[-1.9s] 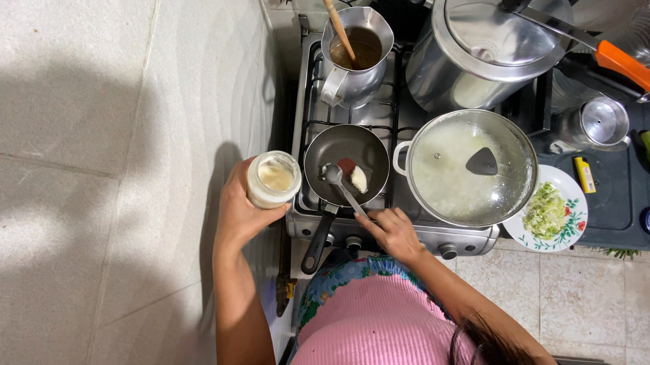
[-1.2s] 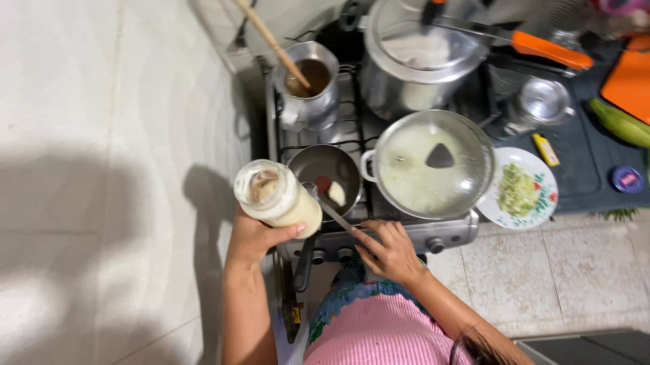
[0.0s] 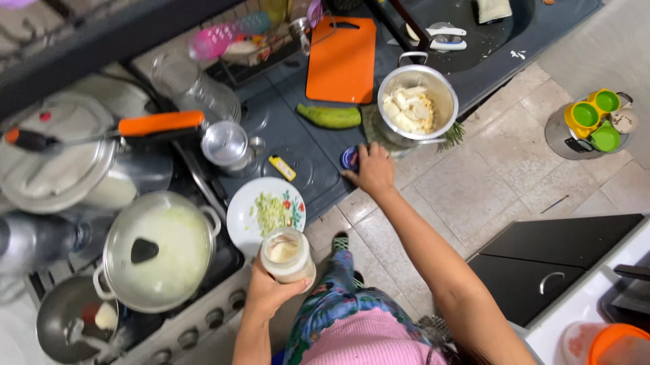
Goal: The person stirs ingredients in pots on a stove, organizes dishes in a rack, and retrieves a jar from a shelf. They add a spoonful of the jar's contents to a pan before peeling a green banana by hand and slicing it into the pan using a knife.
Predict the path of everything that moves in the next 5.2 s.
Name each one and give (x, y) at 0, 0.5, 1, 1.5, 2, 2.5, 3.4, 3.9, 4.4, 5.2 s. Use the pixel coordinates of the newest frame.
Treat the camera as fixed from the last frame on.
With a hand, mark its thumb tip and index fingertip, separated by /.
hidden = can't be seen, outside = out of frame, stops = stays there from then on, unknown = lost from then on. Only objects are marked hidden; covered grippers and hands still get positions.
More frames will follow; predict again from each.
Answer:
glass jar of white fat: (287, 257) (331, 157) (484, 78) outside outside outside hidden outside outside hidden
blue jar lid: (351, 158) (384, 115) (555, 19) outside outside outside hidden outside outside hidden
left hand: (311, 277)/(289, 241) (344, 181)/(329, 144) (487, 104)/(482, 49) outside outside outside outside outside outside outside
right hand: (342, 173)/(362, 147) (374, 138)/(372, 107) (557, 57)/(510, 16) outside outside outside unknown

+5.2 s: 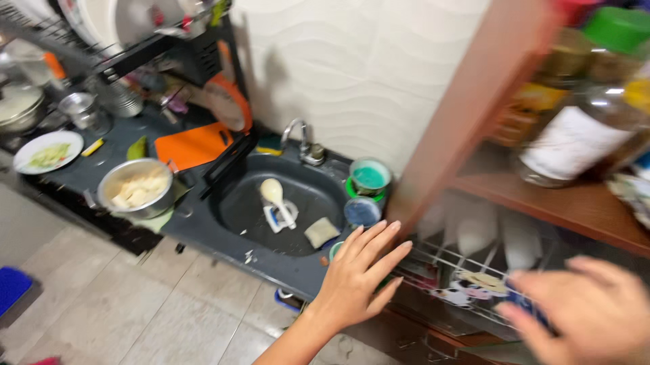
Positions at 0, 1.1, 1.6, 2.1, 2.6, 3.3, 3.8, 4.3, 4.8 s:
green banana: (137, 149) (137, 149) (137, 149) (137, 149) (129, 141) (140, 185) (168, 207) (198, 220) (209, 216)
knife with blue and white handle: (269, 214) (269, 214) (269, 214) (269, 214) (269, 214) (272, 210) (266, 214) (232, 211) (225, 208)
left hand: (398, 276)/(409, 245) (103, 300)/(103, 288) (71, 198)/(71, 197) (132, 151)/(118, 160) (128, 146)/(119, 146) (131, 191)/(142, 182) (170, 213)/(179, 204) (194, 232)/(206, 218) (200, 229)/(216, 217)
right hand: (504, 303)/(509, 273) (137, 243)/(155, 255) (135, 184)/(151, 173) (150, 174)/(157, 165) (149, 175)/(154, 168) (259, 214)/(267, 206) (257, 219)/(267, 210) (226, 215)/(228, 213) (223, 205)/(230, 215)

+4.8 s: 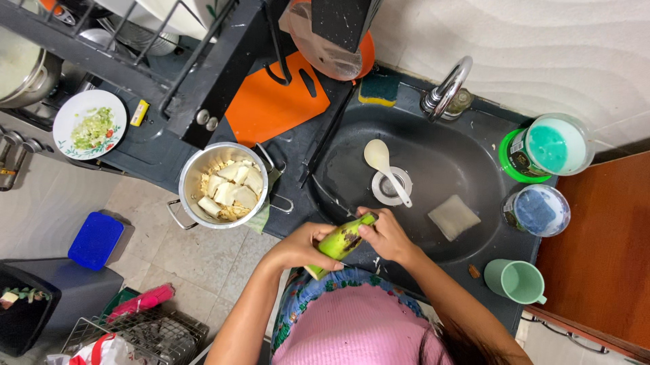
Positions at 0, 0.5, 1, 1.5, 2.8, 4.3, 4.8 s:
green banana: (340, 243) (326, 227) (309, 229) (315, 208) (318, 201) (315, 212) (318, 216)
knife with blue and white handle: (338, 204) (339, 206) (346, 218) (350, 228) (345, 203) (323, 193) (322, 195)
left hand: (339, 273)/(348, 244) (332, 251)/(326, 220) (317, 239)/(315, 219) (278, 184)/(313, 187) (274, 180)/(308, 166) (282, 196)/(314, 188) (286, 205)/(317, 211)
right hand: (356, 225)/(361, 231) (348, 212)/(358, 235) (356, 210)/(361, 232) (366, 245)/(365, 240) (357, 222)/(354, 231) (335, 213)/(336, 214) (333, 214)/(334, 211)

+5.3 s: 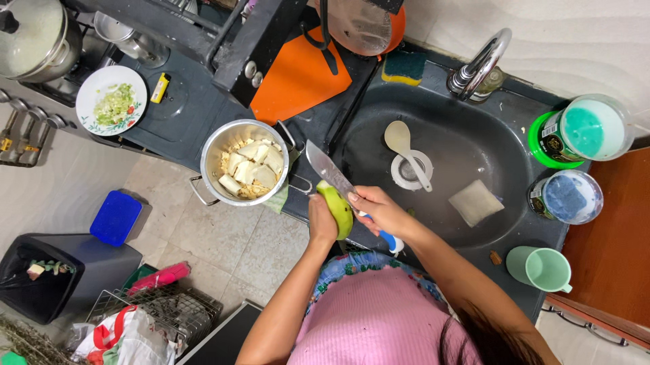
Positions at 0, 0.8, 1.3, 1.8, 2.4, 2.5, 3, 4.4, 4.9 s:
green banana: (336, 209) (330, 213) (338, 203) (329, 202) (335, 216) (333, 218) (329, 206) (312, 211) (316, 204)
knife with blue and white handle: (350, 195) (392, 226) stops
green banana peel: hidden hidden hidden hidden (346, 186) (349, 194) hidden (375, 175) (375, 175)
left hand: (311, 195)/(334, 199) (340, 220)/(325, 196) (342, 239)/(343, 212) (331, 199)/(326, 192) (337, 218)/(328, 200) (329, 225)/(322, 193) (340, 202)/(315, 188) (305, 202)/(305, 187) (322, 205)/(312, 192)
right hand: (351, 196)/(353, 211) (352, 227)/(349, 210) (344, 208)/(337, 194) (345, 214)/(343, 192) (352, 193)/(352, 192) (352, 194)/(355, 198) (345, 209)/(349, 198) (349, 196)/(348, 181) (333, 211)/(332, 202)

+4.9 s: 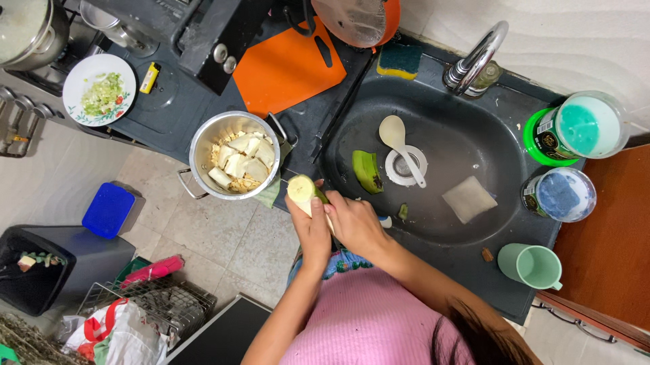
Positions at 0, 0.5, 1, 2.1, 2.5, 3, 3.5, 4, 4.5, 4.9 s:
green banana: (308, 198) (306, 199) (305, 202) (314, 202) (315, 205) (318, 210) (312, 200) (321, 194) (303, 202) (298, 206)
left hand: (314, 199)/(303, 185) (306, 199)/(300, 190) (297, 193)/(290, 182) (311, 198)/(305, 186) (307, 205)/(313, 198) (295, 193)/(306, 179) (301, 190)/(282, 179) (303, 181)/(311, 171) (286, 181)/(313, 170) (283, 185)/(310, 179)
right hand: (325, 205)/(324, 196) (326, 198)/(330, 199) (326, 204)/(321, 199) (325, 204)/(322, 191) (328, 193)/(332, 197) (337, 187)/(339, 190) (332, 202)/(327, 195) (353, 191)/(341, 178) (367, 186)/(380, 165) (402, 203)/(416, 210)

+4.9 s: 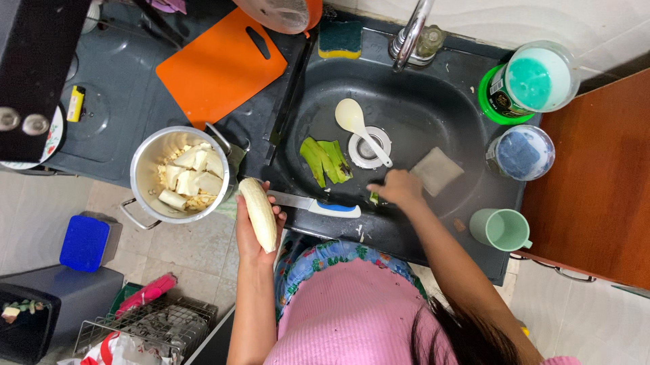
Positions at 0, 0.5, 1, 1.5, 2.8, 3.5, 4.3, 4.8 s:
green banana: (259, 214) (253, 230) (234, 249) (166, 292) outside (49, 353) (145, 286) (92, 291)
knife with blue and white handle: (313, 205) (313, 205) (313, 205) (313, 205) (313, 205) (313, 205) (245, 234) (278, 239)
green banana peel: (325, 161) (315, 160) (321, 159) (202, 252) hidden hidden hidden hidden
left hand: (238, 196)/(267, 183) (233, 211)/(259, 201) (213, 233)/(238, 221) (135, 285)/(161, 266) outside (23, 353)/(48, 334) (117, 278)/(139, 259) (64, 280)/(83, 259)
right hand: (369, 188)/(385, 192) (319, 169)/(339, 151) (308, 170)/(329, 150) (204, 254)/(189, 246) outside (103, 291)/(101, 275) (315, 226)/(308, 200) (325, 222)/(313, 207)

